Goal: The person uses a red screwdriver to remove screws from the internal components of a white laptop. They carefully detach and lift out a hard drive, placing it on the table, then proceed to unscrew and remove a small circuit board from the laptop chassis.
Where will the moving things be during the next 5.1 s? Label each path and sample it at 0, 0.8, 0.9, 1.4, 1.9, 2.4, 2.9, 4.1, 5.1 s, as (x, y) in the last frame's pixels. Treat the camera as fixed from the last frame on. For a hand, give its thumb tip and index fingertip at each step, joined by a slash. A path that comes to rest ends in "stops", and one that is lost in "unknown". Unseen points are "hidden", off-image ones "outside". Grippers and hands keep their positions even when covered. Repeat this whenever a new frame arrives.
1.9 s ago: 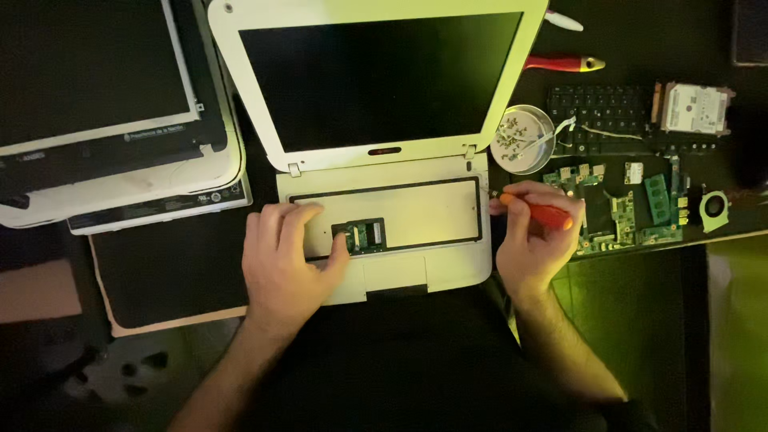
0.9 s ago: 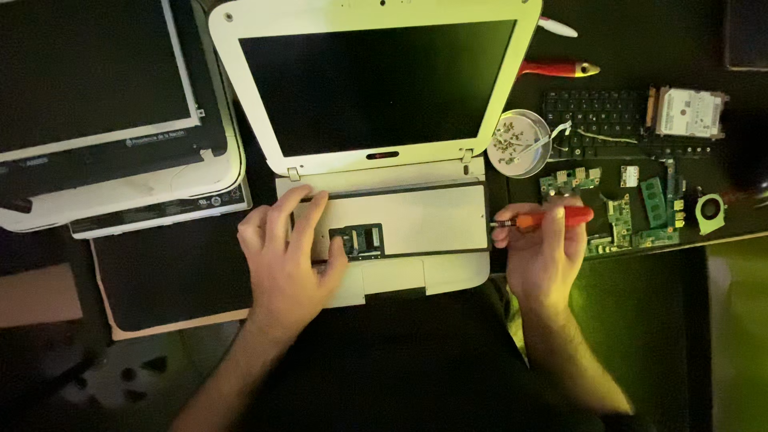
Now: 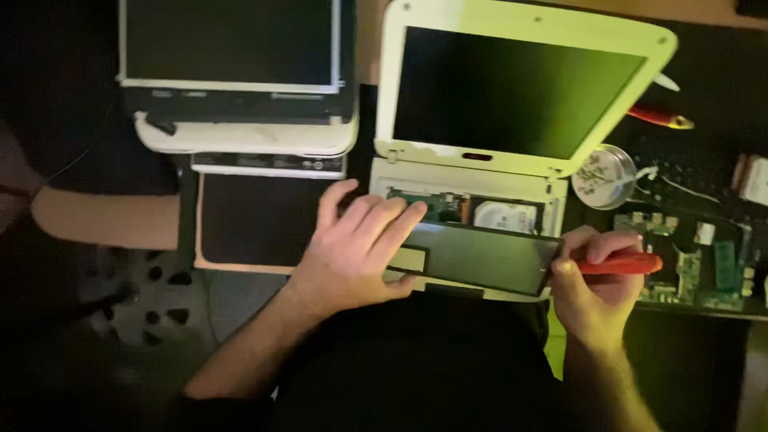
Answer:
red screwdriver: (610, 265) (517, 257) (513, 258) (521, 253) (526, 250) (490, 207) (484, 211) (478, 225) (617, 226)
rectangular metal cover plate with cutout: (450, 254) (245, 227) (257, 218) (274, 215) (272, 211) stops
left hand: (431, 274)/(418, 206) (313, 258)/(315, 184) (313, 259)/(327, 192) (352, 247)/(359, 213) (349, 242)/(352, 217) (387, 201)/(386, 177) (386, 194)/(389, 172) (385, 200)/(387, 175) (461, 260)/(454, 219)
right hand: (560, 262)/(594, 260) (490, 254)/(507, 253) (503, 257)/(508, 251) (521, 250)/(518, 243) (515, 248)/(524, 239) (458, 208)/(480, 191) (457, 211)/(482, 201) (449, 212)/(475, 211) (589, 212)/(631, 211)

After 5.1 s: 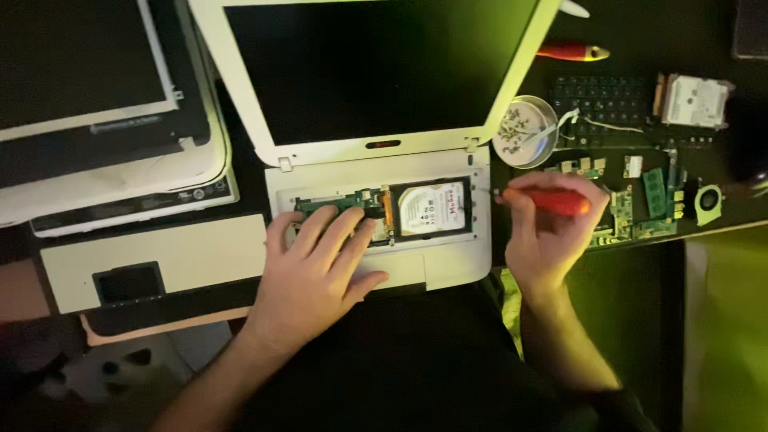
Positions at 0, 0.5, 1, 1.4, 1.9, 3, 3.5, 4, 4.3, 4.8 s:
red screwdriver: (540, 198) (532, 182) (520, 169) (515, 173) (523, 168) (523, 170) (529, 158) (523, 162) stops
left hand: (388, 270)/(370, 226) (382, 270)/(376, 230) (381, 269)/(374, 232) (378, 264)/(367, 233) (374, 263)/(366, 234) (371, 262)/(365, 235) (372, 259)/(366, 234) (372, 262)/(366, 234) (369, 256)/(369, 235) (368, 256)/(369, 236)
right hand: (509, 189)/(552, 178) (500, 173)/(563, 159) (497, 172)/(552, 159) (490, 180)/(539, 157) (549, 161)/(522, 155) (525, 168)/(542, 162) (568, 150)/(514, 143) (558, 159)/(519, 160) (564, 152)/(521, 151) (556, 158)/(527, 147)

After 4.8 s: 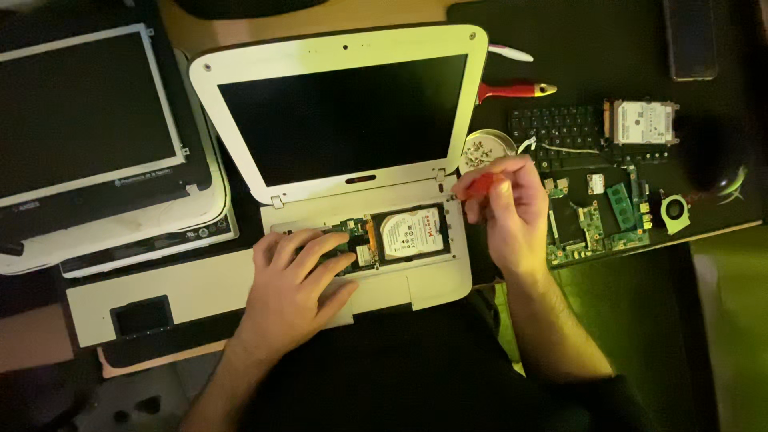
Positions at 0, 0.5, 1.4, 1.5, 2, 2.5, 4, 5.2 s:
red screwdriver: (480, 186) (501, 181) (541, 164) (540, 169) (501, 231) (491, 234) stops
right hand: (505, 179)/(484, 172) (531, 173)/(500, 169) (514, 165)/(532, 161) (510, 163)/(525, 162) (463, 229)/(483, 225) (456, 235)/(468, 232) (514, 236)/(488, 210) (497, 236)/(480, 213)

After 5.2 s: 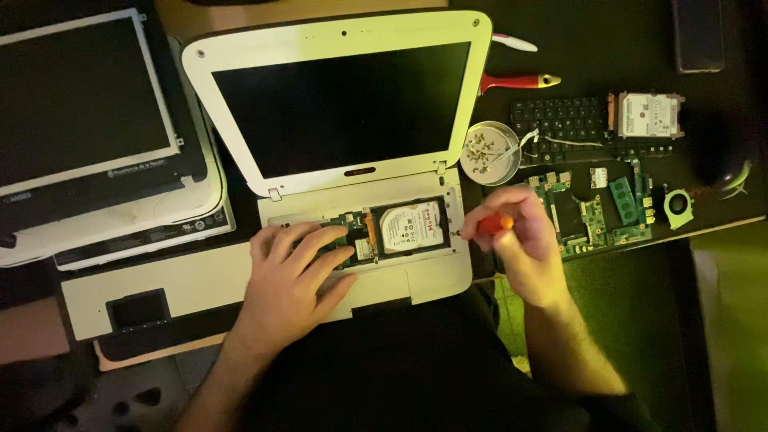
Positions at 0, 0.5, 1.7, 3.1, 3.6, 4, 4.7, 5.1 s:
red screwdriver: (487, 226) (484, 219) (489, 198) (481, 195) (478, 193) (479, 193) (479, 195) (496, 187)
right hand: (498, 230)/(482, 206) (485, 224)/(466, 198) (457, 199)/(467, 192) (507, 192)/(488, 162) (508, 186)/(478, 183) (504, 187)/(475, 174) (497, 193)/(489, 179) (490, 188)/(481, 176)

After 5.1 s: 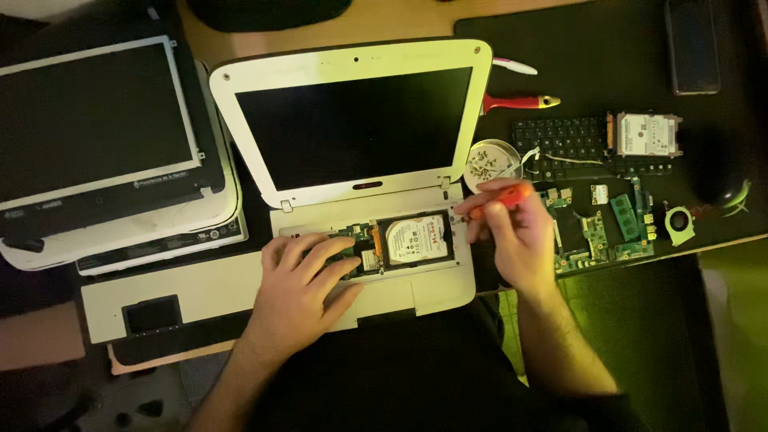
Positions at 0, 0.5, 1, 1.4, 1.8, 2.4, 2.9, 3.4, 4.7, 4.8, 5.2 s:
red screwdriver: (498, 202) (546, 186) (516, 199) (405, 205) (400, 210) (383, 211) (383, 208) stops
right hand: (492, 202)/(483, 190) (511, 180)/(539, 172) (487, 191)/(514, 186) (386, 215)/(405, 189) (379, 219)/(397, 197) (381, 217)/(367, 195) (392, 213)/(372, 182) (398, 206)/(370, 193) (397, 208)/(379, 189) (396, 199)/(375, 194) (406, 192)/(372, 195)

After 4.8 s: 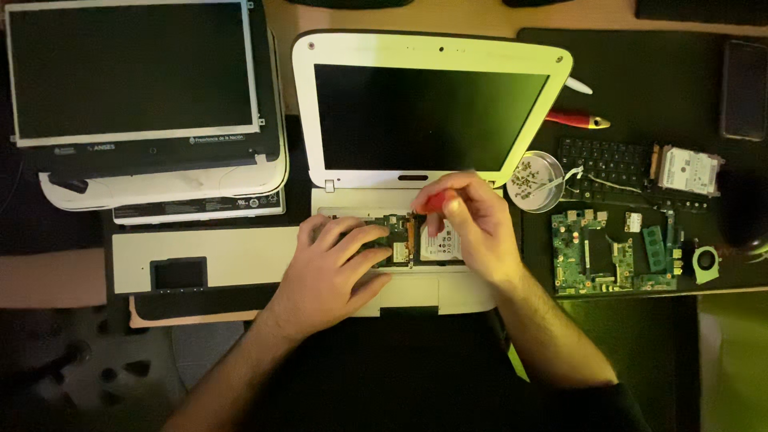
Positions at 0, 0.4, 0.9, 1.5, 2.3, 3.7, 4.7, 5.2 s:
red screwdriver: (437, 202) (436, 199) (435, 200) (439, 198) (445, 196) (456, 234) (430, 224) (429, 224)
left hand: (388, 270)/(387, 253) (388, 271)/(387, 254) (388, 271)/(386, 254) (387, 271)/(386, 253) (437, 296)/(427, 241) (429, 290)/(422, 248) stops
right hand: (449, 196)/(426, 189) (462, 191)/(424, 189) (454, 196)/(426, 189) (462, 194)/(427, 188) (473, 188)/(435, 186) (439, 232)/(447, 230) (430, 225)/(429, 226) (431, 224)/(432, 226)

